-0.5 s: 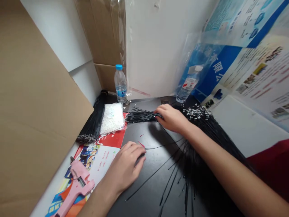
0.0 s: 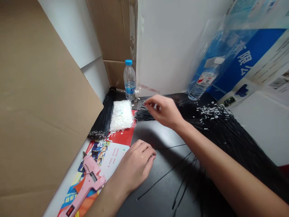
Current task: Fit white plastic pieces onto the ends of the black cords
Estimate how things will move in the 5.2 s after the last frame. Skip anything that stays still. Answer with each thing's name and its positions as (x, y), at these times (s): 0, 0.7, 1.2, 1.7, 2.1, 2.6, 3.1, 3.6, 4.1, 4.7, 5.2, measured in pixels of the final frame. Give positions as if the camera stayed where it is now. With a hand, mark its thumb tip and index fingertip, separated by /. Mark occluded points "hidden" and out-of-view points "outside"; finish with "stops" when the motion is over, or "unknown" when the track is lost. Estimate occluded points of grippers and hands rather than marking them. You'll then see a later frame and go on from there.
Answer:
thin black cord: (151, 107) (180, 135) (148, 147) (137, 149) (157, 141) (158, 148) (157, 148) (156, 149) (157, 151) (158, 154) (158, 156)
small white plastic piece: hidden hidden hidden hidden (139, 147) (153, 152) (152, 150) (153, 151) (151, 152) hidden hidden
left hand: (152, 155)/(156, 158) (107, 141)/(115, 134) (107, 142)/(112, 138) (110, 141)/(114, 141) (138, 146)/(139, 147) (156, 153)/(153, 150) (153, 151)/(153, 149) (150, 152)/(154, 150) (152, 153)/(152, 152) (158, 155)/(155, 154) (160, 156)/(155, 157)
right hand: (148, 104)/(146, 106) (192, 140)/(186, 141) (161, 150)/(156, 145) (139, 147)/(140, 148) (160, 148)/(155, 144) (159, 152)/(155, 151) (158, 151)/(156, 155) (157, 153)/(156, 155) (159, 154)/(157, 156) (159, 156)/(157, 158) (160, 158)/(158, 158)

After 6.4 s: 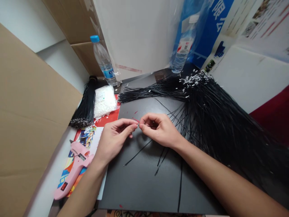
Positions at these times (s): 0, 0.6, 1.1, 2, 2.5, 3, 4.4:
left hand: (139, 125)/(138, 125) (139, 126)/(139, 124) (140, 125)/(137, 124) (140, 126)/(138, 124) (137, 122)/(133, 118) (98, 119)/(104, 116) (104, 116)/(108, 115)

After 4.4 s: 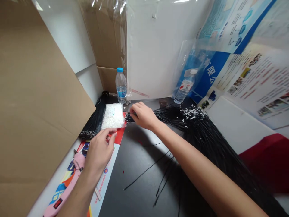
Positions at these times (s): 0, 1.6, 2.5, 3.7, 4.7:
thin black cord: hidden (173, 100) (146, 146) (145, 150) (145, 148)
left hand: (114, 134)/(116, 133) (128, 141)/(131, 140) (140, 147)/(141, 146) (142, 150)/(143, 149) (145, 149)/(143, 148)
right hand: (131, 114)/(131, 114) (167, 102)/(168, 107) (148, 148)/(145, 150) (146, 151)/(143, 152) (145, 152)/(145, 154)

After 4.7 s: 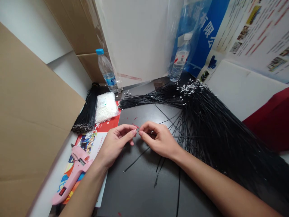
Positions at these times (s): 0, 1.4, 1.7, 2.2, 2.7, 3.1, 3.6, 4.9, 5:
thin black cord: (140, 130) (140, 133) (140, 133) (140, 133) (142, 134) (143, 135) (144, 135) (141, 132) (141, 132)
small white plastic piece: (137, 130) (138, 133) (138, 133) (138, 133) (140, 135) (141, 137) hidden (139, 131) (139, 132)
left hand: (139, 131)/(138, 130) (140, 133)/(140, 134) (141, 133)/(139, 133) (141, 133)/(139, 133) (143, 136)/(142, 136) (144, 137)/(144, 137) (145, 137)/(144, 136) (142, 132)/(141, 131) (142, 133)/(140, 131)
right hand: (140, 133)/(140, 136) (138, 138)/(139, 139) (139, 137)/(140, 138) (141, 136)/(141, 139) (141, 140)/(142, 141) (142, 139)/(144, 144) (143, 138)/(144, 143) (140, 133)/(140, 137) (140, 134)/(140, 136)

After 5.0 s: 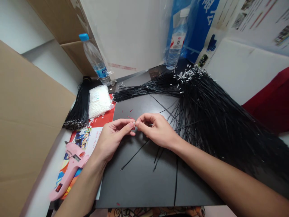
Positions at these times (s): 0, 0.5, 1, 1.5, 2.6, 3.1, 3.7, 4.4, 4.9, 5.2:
thin black cord: (136, 124) (136, 124) (136, 124) (137, 124) (136, 124) (134, 121) outside hidden hidden hidden
small white plastic piece: (134, 123) (133, 123) (134, 125) (135, 124) (135, 123) (132, 120) outside hidden hidden hidden
left hand: (136, 124)/(135, 123) (135, 123)/(136, 126) (137, 125)/(135, 130) (137, 125)/(135, 129) (137, 125)/(135, 128) (133, 122)/(131, 125) (94, 120)/(98, 120) (86, 124)/(91, 127) (108, 117)/(112, 118) (120, 105)/(121, 109)
right hand: (135, 125)/(135, 128) (137, 125)/(135, 129) (137, 125)/(137, 129) (137, 125)/(138, 129) (138, 127)/(137, 130) (135, 125)/(134, 127) (217, 19)/(224, 29) (146, 77)/(147, 77) (118, 95)/(119, 98) (116, 93)/(118, 97)

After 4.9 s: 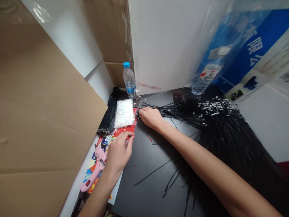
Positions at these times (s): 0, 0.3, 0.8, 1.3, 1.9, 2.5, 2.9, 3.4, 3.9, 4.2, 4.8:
thin black cord: hidden hidden (137, 110) (142, 121) (148, 135) (148, 135) (147, 137) stops
left hand: (132, 137)/(134, 137) (144, 130)/(143, 131) (142, 130)/(140, 130) (143, 133)/(141, 131) (146, 135)/(144, 133) (148, 137)/(146, 134) (145, 135)/(144, 134) stops
right hand: (141, 114)/(141, 116) (140, 114)/(140, 116) (137, 111)/(133, 111) unknown

